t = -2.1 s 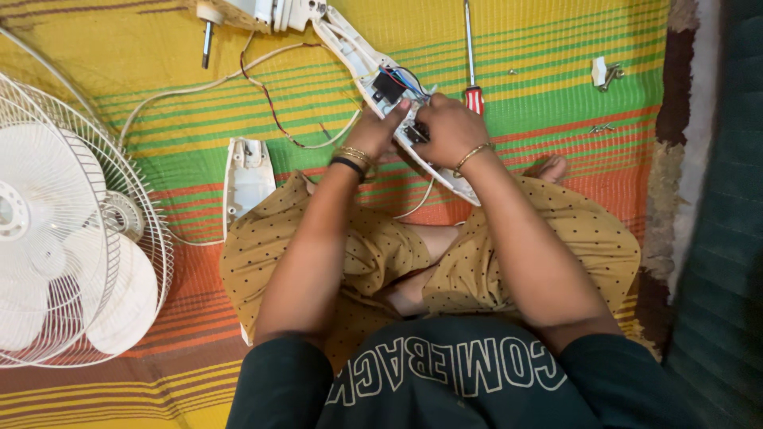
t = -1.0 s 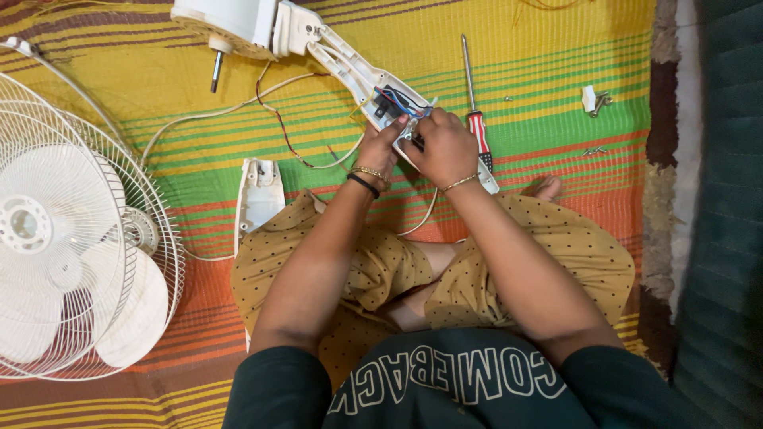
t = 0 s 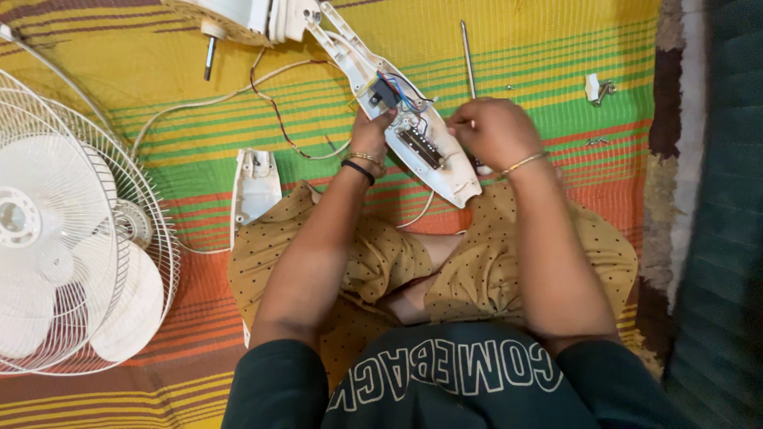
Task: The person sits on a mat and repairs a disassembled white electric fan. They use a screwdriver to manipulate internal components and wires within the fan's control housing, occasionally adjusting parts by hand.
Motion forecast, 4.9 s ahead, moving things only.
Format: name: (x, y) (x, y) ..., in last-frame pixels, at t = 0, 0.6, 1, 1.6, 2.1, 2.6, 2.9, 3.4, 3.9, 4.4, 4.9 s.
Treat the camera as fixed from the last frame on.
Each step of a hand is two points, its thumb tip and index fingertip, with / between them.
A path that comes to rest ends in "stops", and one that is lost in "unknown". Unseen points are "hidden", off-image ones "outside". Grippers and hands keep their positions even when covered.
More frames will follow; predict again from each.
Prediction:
white fan body with open control housing: (387, 98) (392, 85) (390, 77) (386, 76) (384, 72) (387, 71) (387, 70) (389, 71) (390, 71) (394, 89) (392, 86)
screwdriver with stars-and-stripes handle: (472, 93) (475, 95) (525, 58) (502, 226) (492, 226) (487, 235) (487, 231) (492, 203) (475, 246) (455, 250) (429, 208)
left hand: (394, 111)/(389, 95) (401, 103)/(394, 83) (399, 97)/(386, 79) (408, 137)/(395, 136) (404, 136)/(397, 137) (406, 135)/(399, 138) (406, 133)/(398, 137) (405, 135)/(397, 134) (405, 138)/(395, 126) (404, 152)/(387, 139) (435, 192)/(422, 156)
right hand: (452, 132)/(454, 125) (462, 127)/(487, 127) (532, 77)/(565, 66) (521, 189)/(544, 168) (515, 187)/(538, 171) (502, 195)/(523, 175) (504, 190)/(527, 171) (507, 156)/(548, 141) (479, 218)/(469, 197) (458, 216)/(448, 205) (451, 197)/(437, 176)

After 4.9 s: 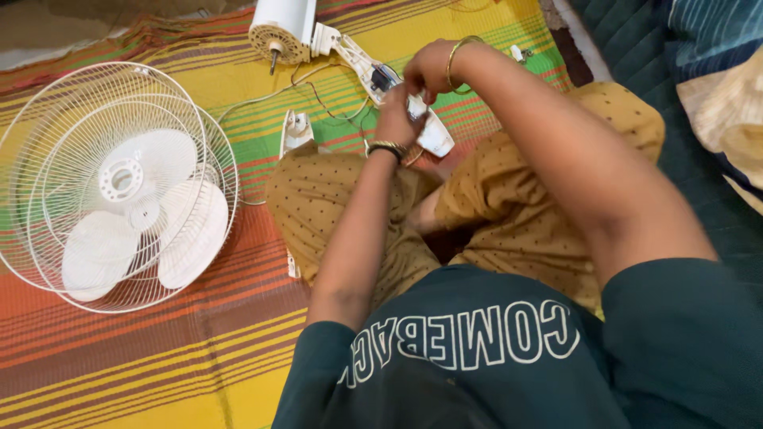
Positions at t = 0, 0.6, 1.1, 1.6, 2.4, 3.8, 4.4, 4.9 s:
screwdriver with stars-and-stripes handle: (416, 98) (411, 62) (455, 40) (441, 47) (448, 29) (450, 42) stops
left hand: (424, 111)/(409, 84) (429, 84)/(413, 79) (452, 72)/(446, 53) (441, 89)/(439, 76) (449, 76)/(451, 47) (450, 84)/(456, 67) (458, 83)/(456, 60) (460, 80)/(449, 58)
right hand: (432, 98)/(421, 88) (421, 59)/(434, 28) (455, 29)/(472, 14) (453, 49)/(442, 27) (443, 35)/(454, 8) (474, 41)/(456, 32) (466, 41)/(458, 32) (460, 40)/(478, 32)

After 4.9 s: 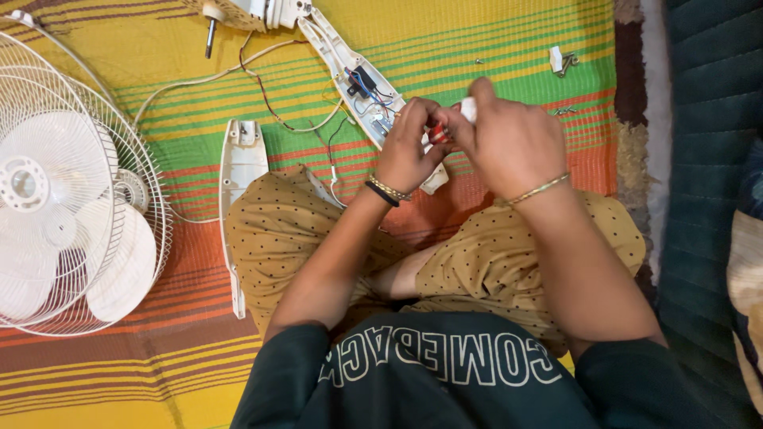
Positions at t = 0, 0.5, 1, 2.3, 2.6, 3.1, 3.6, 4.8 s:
white fan body with open control housing: (365, 87) (365, 87) (365, 87) (363, 83) (364, 80) (368, 68) (371, 77) (369, 86)
screwdriver with stars-and-stripes handle: (439, 132) (443, 126) (439, 136) (433, 173) (467, 33) (447, 54) stops
left hand: (450, 145)/(439, 117) (449, 151)/(433, 123) (456, 149)/(447, 111) (367, 99)/(370, 124) (372, 109)/(373, 113) (393, 112)/(393, 104) (394, 117)/(408, 120) (385, 104)/(389, 101)
right hand: (452, 125)/(482, 107) (433, 139)/(454, 86) (468, 143)/(445, 132) (471, 194)/(442, 200) (512, 65)/(509, 54) (415, 95)/(411, 92) (392, 120)/(402, 101) (391, 130)/(399, 109)

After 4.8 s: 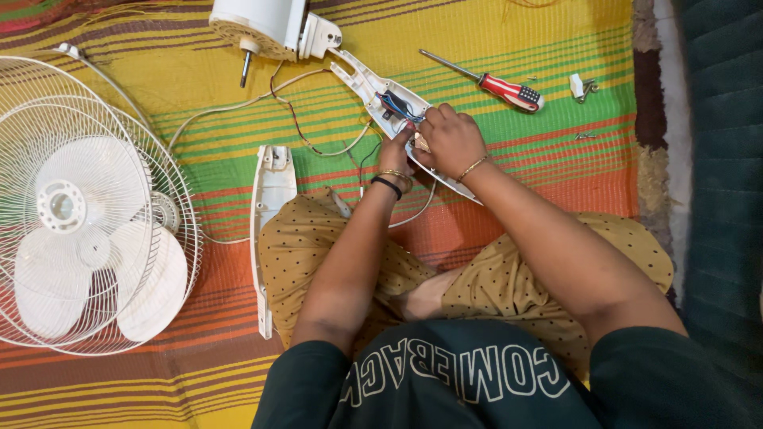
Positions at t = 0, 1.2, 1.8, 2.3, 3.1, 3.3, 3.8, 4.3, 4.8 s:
white fan body with open control housing: (397, 111) (404, 110) (396, 108) (397, 107) (393, 94) (383, 86) (384, 97) (390, 105) (397, 109)
left hand: (410, 128)/(413, 125) (411, 121)/(424, 123) (399, 124)/(397, 125) (402, 117)/(400, 124) (403, 113)/(398, 104) (394, 111)/(387, 99) (391, 115)/(387, 111) (396, 123)/(395, 119) (397, 124)/(395, 125)
right hand: (419, 152)/(427, 133) (424, 136)/(434, 130) (447, 161)/(464, 157) (453, 161)/(463, 154) (462, 152)/(469, 151) (464, 153)/(468, 149) (446, 158)/(448, 153) (451, 169)/(451, 164) (453, 171)/(450, 164)

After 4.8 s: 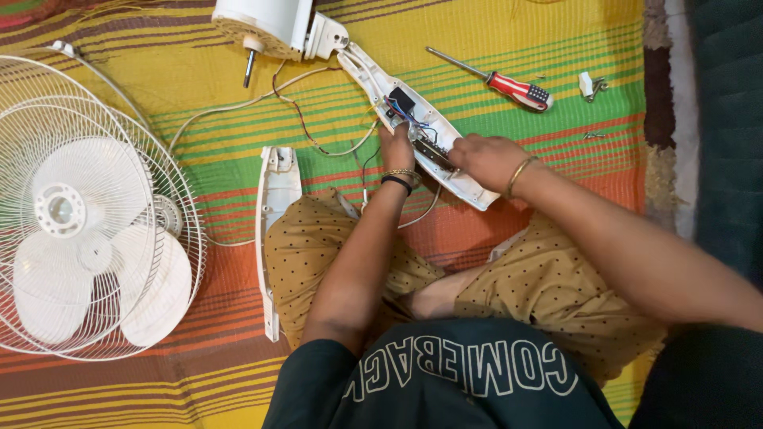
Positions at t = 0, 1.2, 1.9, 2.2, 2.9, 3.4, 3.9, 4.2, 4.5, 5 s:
right hand: (461, 169)/(458, 161) (458, 174)/(461, 172) (460, 171)/(461, 169) (454, 170)/(466, 169) (456, 169)/(461, 163) (465, 175)/(457, 174) (473, 158)/(467, 158) (465, 169)/(463, 158) (462, 152)/(462, 142) (468, 132)/(469, 124)

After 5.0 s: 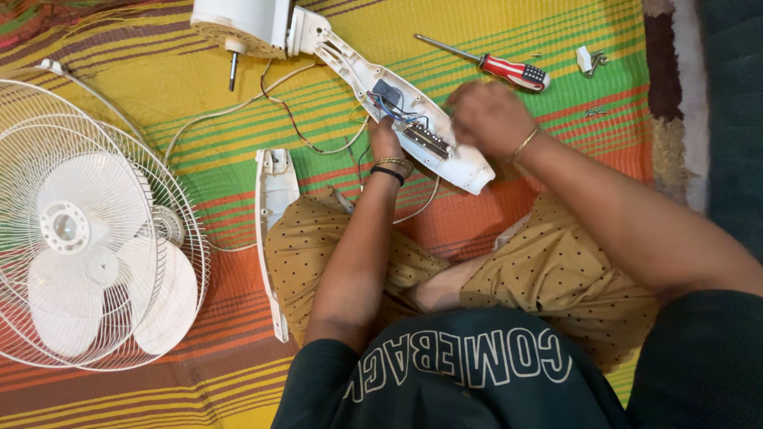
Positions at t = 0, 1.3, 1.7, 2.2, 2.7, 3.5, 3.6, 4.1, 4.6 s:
white fan body with open control housing: (391, 100) (399, 96) (402, 96) (401, 96) (400, 95) (398, 92) (400, 92) (398, 91) (392, 85)
left hand: (389, 115)/(387, 104) (405, 109)/(401, 100) (406, 108)/(409, 100) (407, 111)/(407, 100) (407, 112)/(401, 107) (415, 110)/(403, 108) (416, 110)/(404, 106) (414, 106)/(408, 102) (411, 97)/(413, 90)
right hand: (459, 121)/(460, 112) (416, 136)/(424, 116) (415, 125)/(430, 109) (419, 122)/(429, 112) (428, 119)/(436, 114) (427, 116)/(434, 110) (427, 116)/(435, 108) (441, 119)/(460, 89) (478, 140)/(474, 115)

